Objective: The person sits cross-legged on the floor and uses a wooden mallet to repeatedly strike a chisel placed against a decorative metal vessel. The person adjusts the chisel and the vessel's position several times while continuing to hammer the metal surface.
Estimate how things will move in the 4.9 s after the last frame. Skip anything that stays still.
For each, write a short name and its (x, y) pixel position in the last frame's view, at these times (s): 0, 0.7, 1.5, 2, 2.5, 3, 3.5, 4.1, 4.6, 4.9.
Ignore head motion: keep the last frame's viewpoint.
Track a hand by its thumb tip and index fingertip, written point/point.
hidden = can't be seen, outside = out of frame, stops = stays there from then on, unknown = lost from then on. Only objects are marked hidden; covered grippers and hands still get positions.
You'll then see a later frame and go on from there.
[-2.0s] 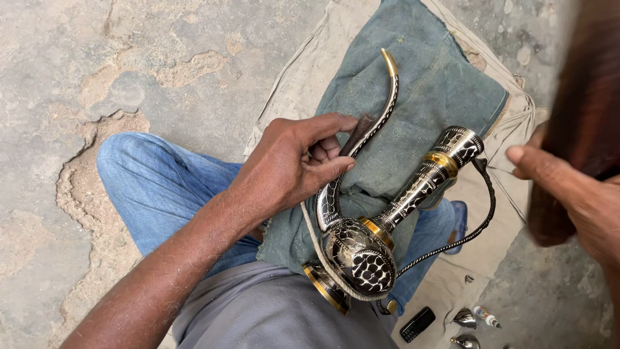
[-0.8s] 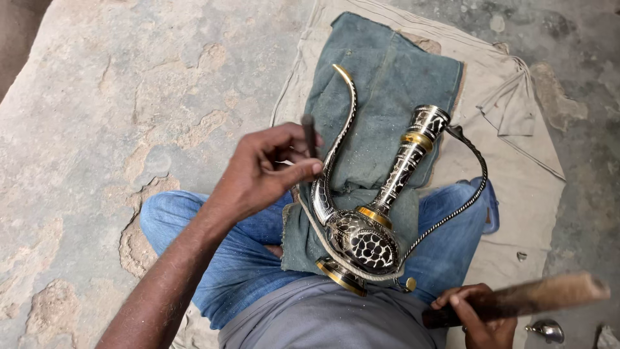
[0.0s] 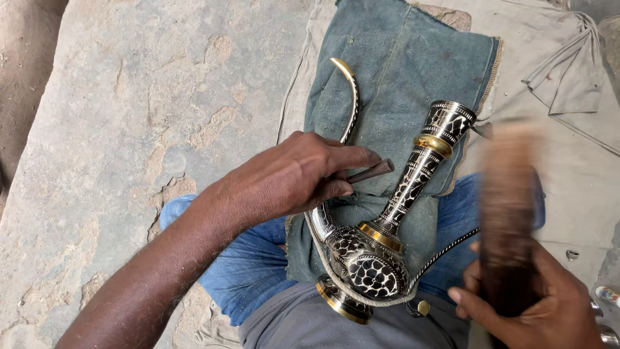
wooden mallet: (508, 221) (556, 258) (505, 273) (610, 259) (498, 134) (489, 152) (476, 175) (579, 154) (510, 156) (494, 177)
metal chisel: (364, 174) (374, 188) (214, 196) (339, 189) (334, 186) (341, 190) (345, 190) (351, 191) stops
left hand: (353, 191)/(379, 158) (347, 200)/(376, 186) (228, 200)/(225, 183) (335, 222)/(335, 184) (339, 218)/(331, 179) (342, 219)/(338, 176) (343, 221)/(345, 175) (344, 220)/(352, 176) (348, 221)/(359, 179) (348, 222)/(359, 180)
right hand: (464, 297)/(482, 254) (484, 300)/(511, 279) (490, 269)/(488, 261) (533, 283)/(558, 247) (561, 190)/(530, 161) (541, 216)/(516, 166) (534, 228)/(516, 185) (529, 211)/(544, 167) (522, 227)/(523, 187) (531, 233)/(527, 190)

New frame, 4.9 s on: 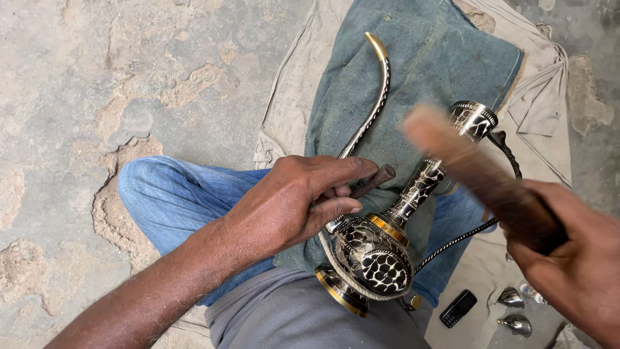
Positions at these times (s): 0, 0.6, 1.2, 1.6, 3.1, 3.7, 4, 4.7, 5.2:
wooden mallet: (487, 180) (525, 178) (568, 193) (474, 224) (564, 249) (444, 240) (460, 239) (441, 242) (512, 220)
metal chisel: (369, 184) (370, 187) (365, 186) (366, 195) (368, 171) (377, 185) stops
left hand: (361, 212)/(378, 169) (362, 211)/(382, 170) (353, 215)/(371, 176) (358, 218)/(378, 175) (356, 205)/(372, 170) (368, 210)/(394, 173) (364, 210)/(382, 177) stops
right hand: (512, 235)/(517, 196) (517, 237)/(529, 204) (492, 258)/(516, 238) (485, 273)/(498, 248) (492, 285)/(514, 239) (443, 302)/(452, 262) (451, 303)/(463, 261) (441, 303)/(452, 272) (459, 269)/(471, 236)

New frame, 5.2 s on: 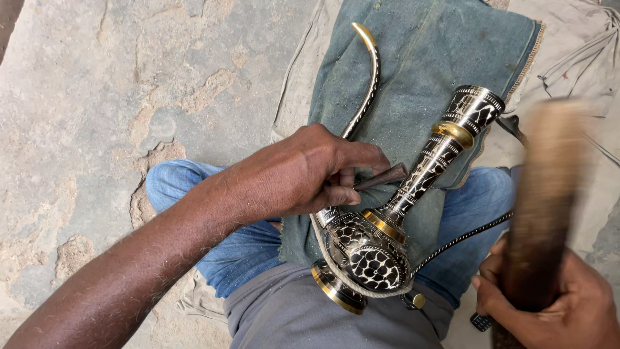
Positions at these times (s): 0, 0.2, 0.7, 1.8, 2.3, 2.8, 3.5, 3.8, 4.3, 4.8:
wooden mallet: (541, 213) (505, 223) (470, 230) (562, 214) (491, 229) (493, 219) (499, 214) (498, 214) (509, 210) (490, 210)
metal chisel: (377, 180) (378, 179) (374, 179) (378, 172) (377, 174) (377, 173) (378, 168) stops
left hand: (359, 204)/(387, 170) (367, 200)/(393, 167) (369, 199)/(395, 169) (365, 192)/(391, 161) (364, 197)/(393, 163) (361, 194)/(396, 159) stops
right hand: (478, 267)/(493, 231) (474, 282)/(483, 241) (477, 296)/(484, 260) (474, 294)/(496, 252) (471, 301)/(488, 254) (475, 286)/(493, 239) (479, 289)/(489, 247) (478, 283)/(494, 246) (489, 278)/(509, 246) (485, 286)/(497, 246)

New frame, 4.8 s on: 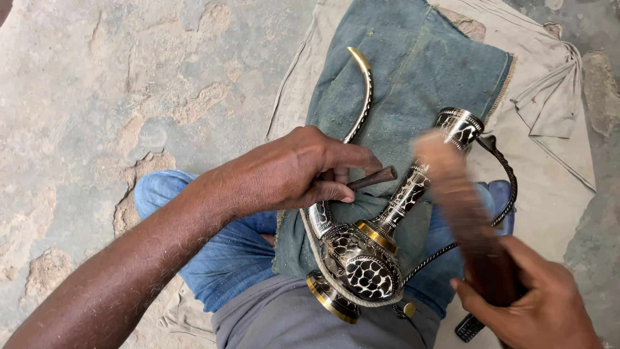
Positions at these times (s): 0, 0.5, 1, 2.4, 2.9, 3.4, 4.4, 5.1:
wooden mallet: (470, 223) (489, 221) (463, 227) (555, 201) (463, 229) (558, 211) (468, 206) (499, 192)
metal chisel: (369, 180) (369, 178) (370, 178) (364, 164) (368, 180) (365, 160) stops
left hand: (354, 204)/(385, 170) (354, 202)/(384, 168) (354, 199)/(383, 168) (350, 195)/(361, 160) (352, 199)/(372, 169) (353, 189)/(361, 158) (350, 189)/(367, 153) (350, 192)/(369, 149)
right hand: (467, 296)/(477, 257) (457, 290)/(471, 257) (461, 291)/(474, 258) (494, 279)/(514, 239) (475, 310)/(482, 262) (482, 287)/(494, 250) (468, 270)/(482, 240) (482, 266)/(497, 235)

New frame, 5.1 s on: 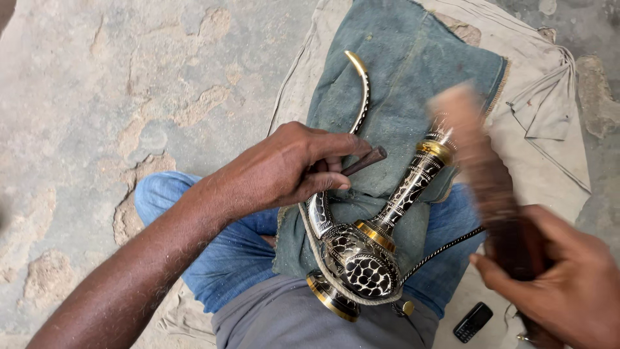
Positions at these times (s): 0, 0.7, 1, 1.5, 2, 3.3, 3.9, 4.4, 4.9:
wooden mallet: (494, 192) (454, 221) (521, 190) (465, 215) (498, 253) (466, 241) (606, 211) (526, 140) (493, 183)
metal chisel: (361, 163) (357, 169) (359, 160) (362, 165) (234, 182) (316, 175) (340, 185) (343, 186) (345, 189)
left hand: (349, 192)/(367, 150) (350, 191)/(371, 154) (346, 193)/(359, 157) (332, 191)/(344, 162) (240, 195)/(232, 175) (322, 205)/(324, 177) (337, 209)/(346, 162) (339, 214)/(351, 169) (343, 214)/(353, 169)
right hand: (478, 265)/(493, 234) (471, 285)/(479, 249) (478, 271)/(500, 239) (494, 259)/(514, 234) (469, 252)/(477, 248) (455, 237)/(454, 234) (526, 263)/(545, 227) (531, 220)/(533, 171) (526, 227)/(536, 185)

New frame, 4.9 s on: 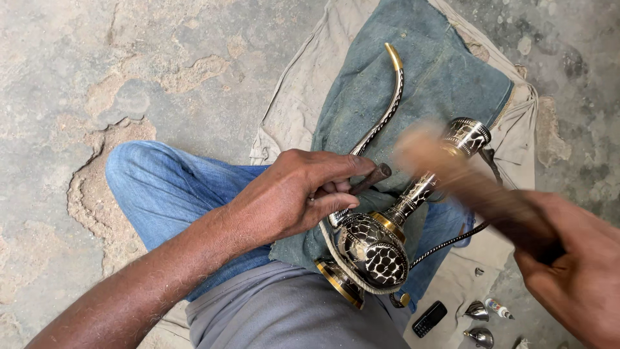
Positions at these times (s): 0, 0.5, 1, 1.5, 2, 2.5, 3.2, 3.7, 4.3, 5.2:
wooden mallet: (482, 194) (520, 171) (506, 175) (489, 186) (558, 157) (481, 199) (539, 158) (493, 181) (533, 171) (503, 195)
left hand: (361, 205)/(378, 163) (355, 214)/(374, 173) (358, 207)/(377, 163) (356, 210)/(375, 168) (359, 213)/(379, 171) (354, 213)/(376, 170) (357, 210)/(376, 167) (357, 208)/(377, 165) (353, 205)/(362, 169) (361, 215)/(382, 176)
right hand: (506, 235)/(519, 199) (507, 237)/(518, 204) (513, 237)/(522, 203) (512, 246)/(515, 208) (513, 238)/(519, 203) (527, 246)/(526, 206) (508, 233)/(517, 202) (507, 231)/(512, 191) (515, 247)/(524, 224) (517, 249)/(529, 221)

